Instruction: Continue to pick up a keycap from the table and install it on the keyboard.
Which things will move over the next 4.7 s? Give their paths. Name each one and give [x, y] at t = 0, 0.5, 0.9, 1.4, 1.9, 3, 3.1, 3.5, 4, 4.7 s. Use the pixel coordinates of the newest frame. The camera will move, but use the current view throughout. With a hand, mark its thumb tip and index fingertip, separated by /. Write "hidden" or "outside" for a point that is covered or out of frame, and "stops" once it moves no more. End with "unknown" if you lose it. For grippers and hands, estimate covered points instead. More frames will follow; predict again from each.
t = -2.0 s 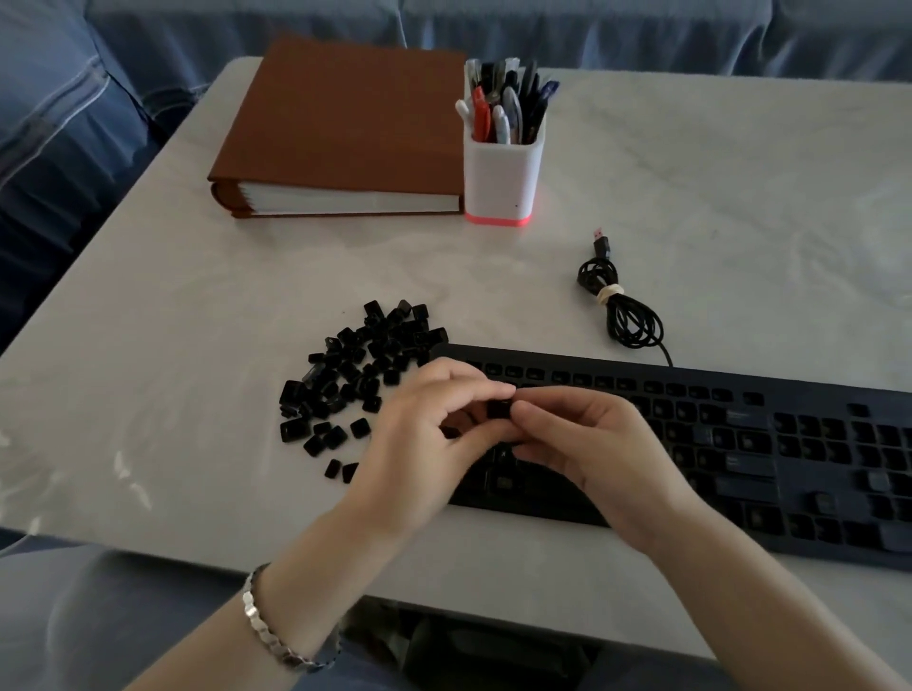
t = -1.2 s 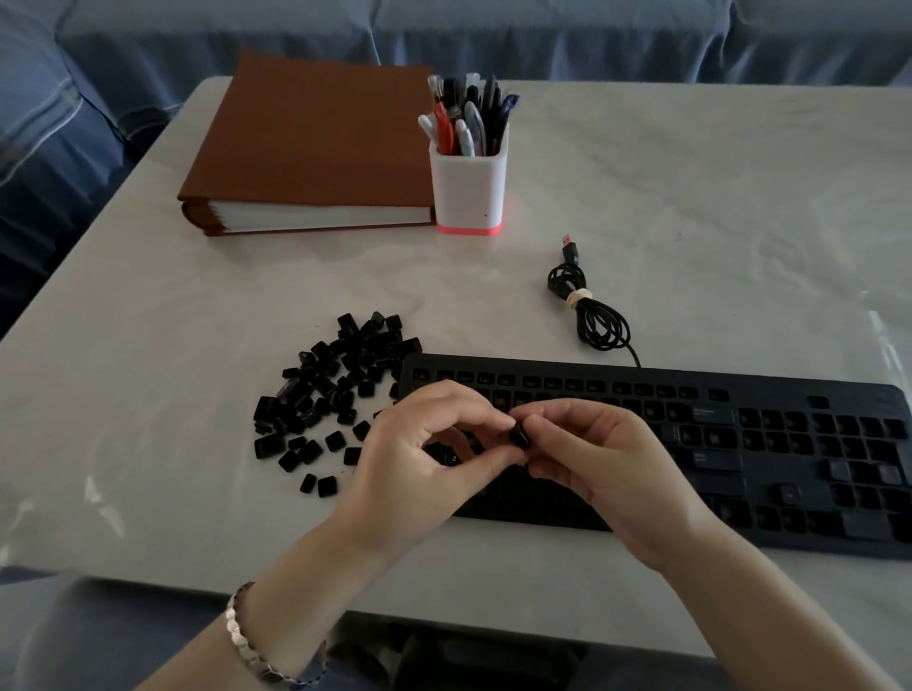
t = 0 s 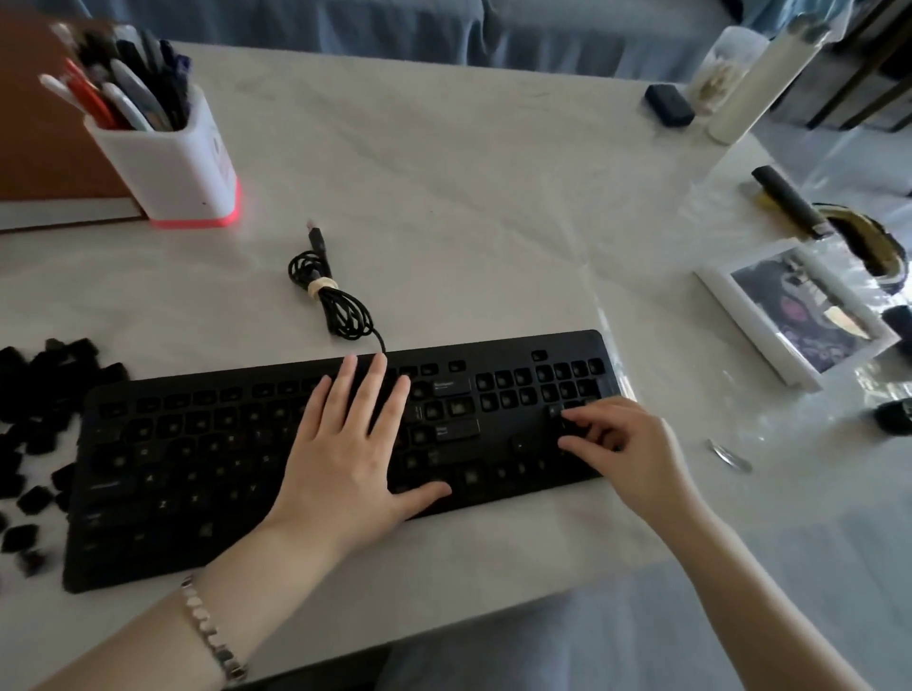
black keycap: [567, 427] [568, 432] [568, 432] [565, 431] [564, 429] [557, 439] [554, 438] [543, 435] stops
left hand: [447, 480]/[392, 392] [447, 478]/[393, 396] [447, 477]/[393, 397] [446, 477]/[394, 397] [446, 477]/[394, 398] [447, 478]/[399, 398] [424, 450]/[405, 369] [85, 454]/[74, 422] outside [4, 403]/[7, 381]
right hand: [556, 443]/[557, 417] [554, 443]/[552, 415] [559, 438]/[561, 412] [557, 434]/[561, 413] [554, 433]/[560, 412] [556, 449]/[565, 432] [545, 426]/[549, 432] [212, 410]/[204, 400] [5, 559]/[32, 517] [48, 412]/[33, 391]

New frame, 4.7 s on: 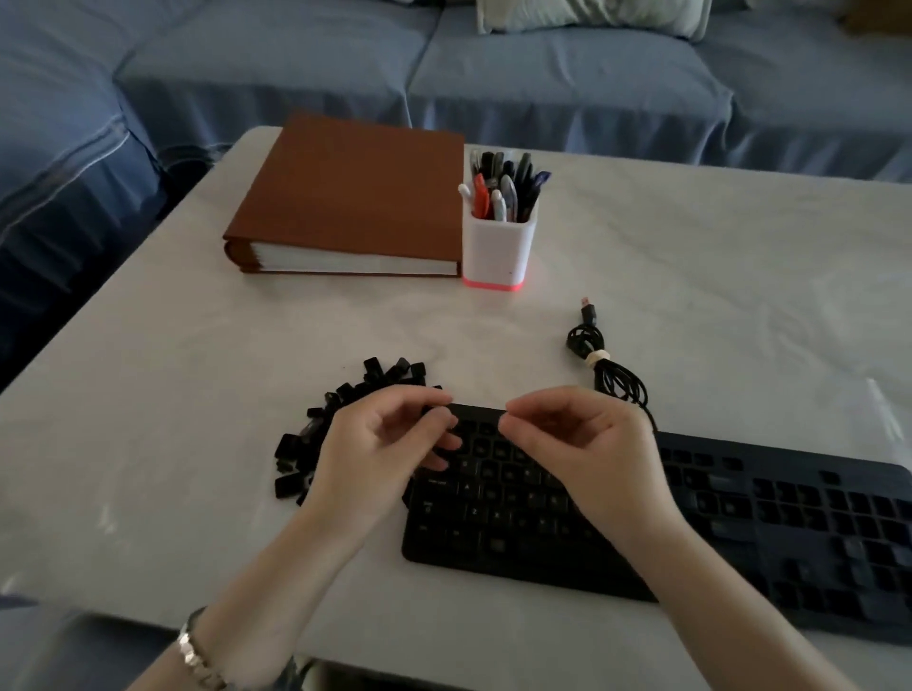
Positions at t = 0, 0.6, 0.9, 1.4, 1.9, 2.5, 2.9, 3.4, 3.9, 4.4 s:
black keycap: hidden hidden hidden hidden [491, 409] [567, 436] [590, 467] [604, 497] [712, 505] [678, 471]
black keycap: hidden hidden hidden [398, 417] [572, 415] [647, 453] hidden hidden hidden hidden
left hand: [443, 410]/[458, 397] [325, 417]/[336, 415] [358, 495]/[339, 466] [331, 441]/[360, 420] [496, 421]/[518, 387] [567, 449]/[601, 428] [596, 493]/[612, 456] [607, 512]/[621, 469] [600, 497]/[588, 452] [615, 515]/[567, 447]
right hand: [496, 428]/[504, 414] [449, 448]/[437, 432] [373, 449]/[368, 427] [398, 421]/[390, 413] [564, 445]/[561, 397] [636, 485]/[627, 451] [628, 489]/[639, 470] [588, 511]/[599, 492] [691, 513]/[703, 499] [664, 471]/[660, 450]

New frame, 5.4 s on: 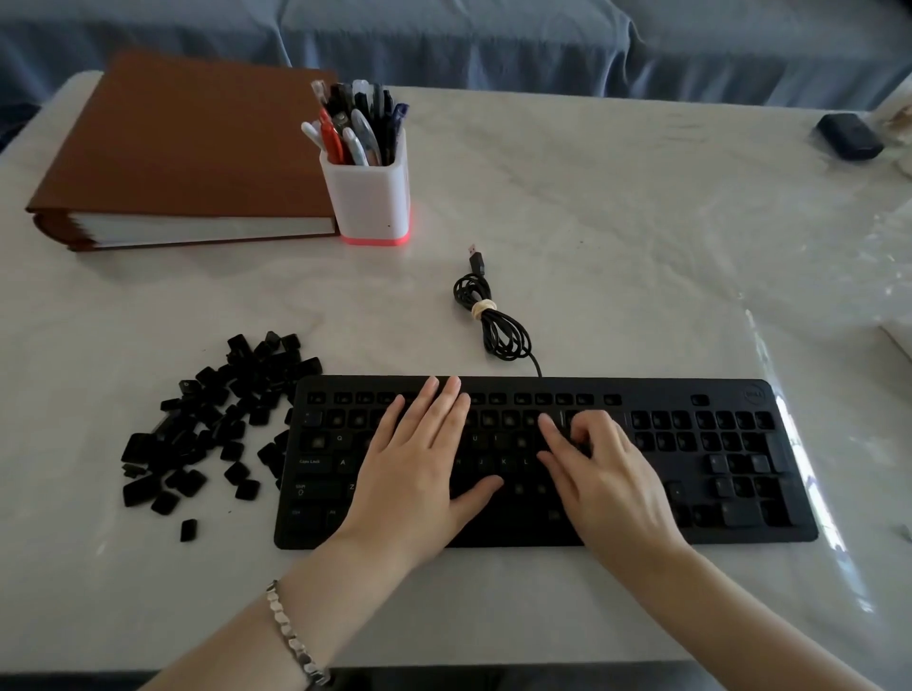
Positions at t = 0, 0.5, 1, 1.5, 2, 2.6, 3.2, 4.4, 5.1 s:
black keycap: hidden hidden hidden hidden hidden hidden [594, 396] [600, 445] [755, 488]
left hand: [495, 470]/[456, 405] [495, 468]/[456, 403] [495, 468]/[454, 406] [495, 468]/[454, 406] [489, 463]/[457, 404] [464, 441]/[454, 403] [466, 444]/[456, 401] [471, 446]/[454, 400] [619, 502]/[580, 426]
right hand: [542, 442]/[546, 416] [565, 439]/[559, 409] [550, 425]/[548, 412] [553, 425]/[549, 411] [559, 425]/[553, 415] [614, 395]/[586, 372] [572, 409]/[578, 372] [576, 467]/[576, 423] [738, 496]/[748, 467]

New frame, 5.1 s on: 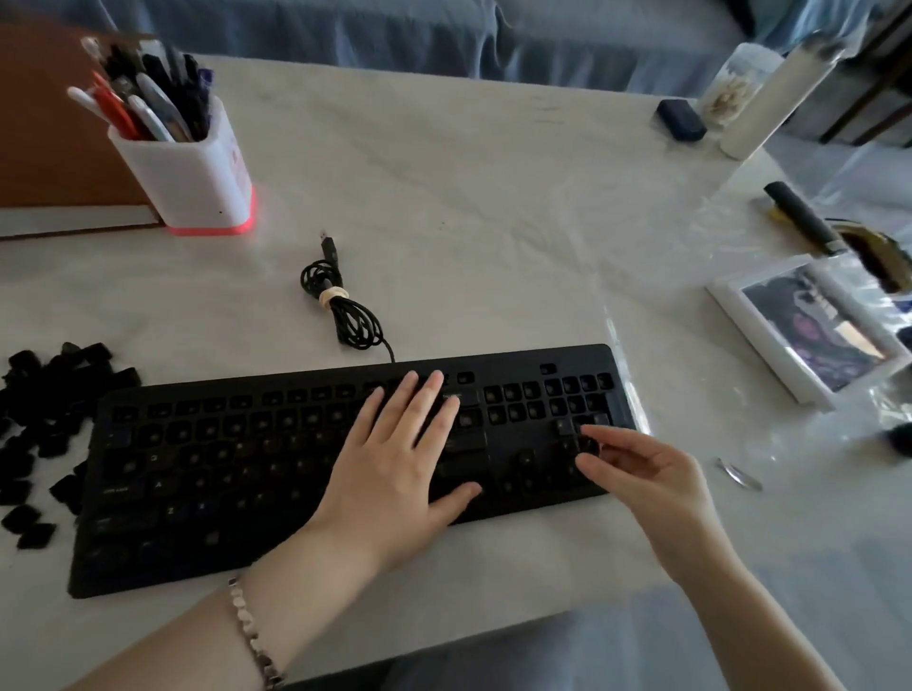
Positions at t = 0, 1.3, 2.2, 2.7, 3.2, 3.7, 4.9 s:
black keycap: [587, 446] [586, 424] [587, 431] [585, 427] [584, 422] hidden hidden
left hand: [472, 478]/[441, 408] [482, 480]/[449, 401] [480, 480]/[447, 403] [481, 480]/[447, 404] [479, 482]/[447, 408] [195, 447]/[203, 406] outside
right hand: [575, 456]/[580, 427] [578, 433]/[574, 409] [585, 438]/[579, 425] [587, 432]/[578, 421] [597, 449]/[579, 426] [319, 409]/[311, 410] [14, 465]/outside

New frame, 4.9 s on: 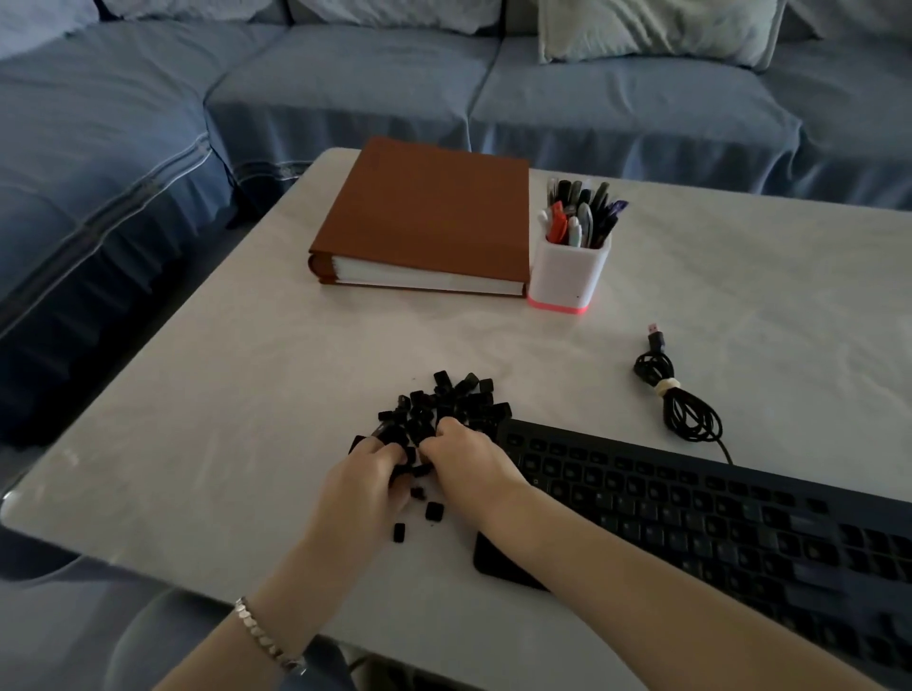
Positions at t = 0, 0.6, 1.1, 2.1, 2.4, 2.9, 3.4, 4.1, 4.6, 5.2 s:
black keycap: hidden [612, 438] [679, 492] outside outside outside outside outside outside outside
left hand: [397, 480]/[403, 471] [497, 447]/[521, 431] [674, 497]/[697, 464] [828, 555]/[824, 515] [838, 573]/[812, 501] [813, 588]/[789, 519] [810, 580]/[791, 512] stops
right hand: [446, 453]/[430, 452] [610, 429]/[587, 422] [690, 483]/[655, 483] outside outside outside outside outside outside outside

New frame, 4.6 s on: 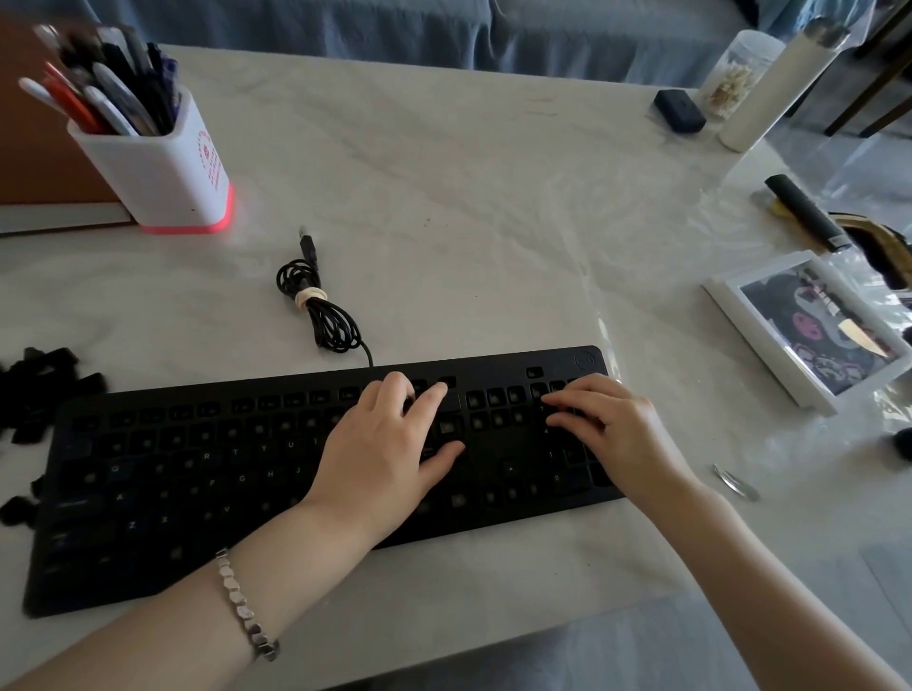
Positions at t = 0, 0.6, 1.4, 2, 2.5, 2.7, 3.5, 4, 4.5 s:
black keycap: hidden hidden hidden [517, 386] [498, 397] [485, 410] [571, 447] [611, 444] [590, 449]
left hand: [450, 453]/[432, 395] [451, 451]/[431, 393] [451, 452]/[431, 394] [442, 437]/[430, 398] [411, 423]/[424, 395] [418, 412]/[433, 407] [450, 443]/[454, 407] [435, 480]/[434, 442] [434, 477]/[433, 439]
right hand: [549, 415]/[540, 395] [539, 411]/[536, 392] [540, 408]/[538, 393] [521, 377]/[500, 353] [488, 415]/[461, 371] [485, 424]/[460, 386] [559, 456]/[555, 432] [604, 453]/[594, 435] [582, 464]/[575, 435]

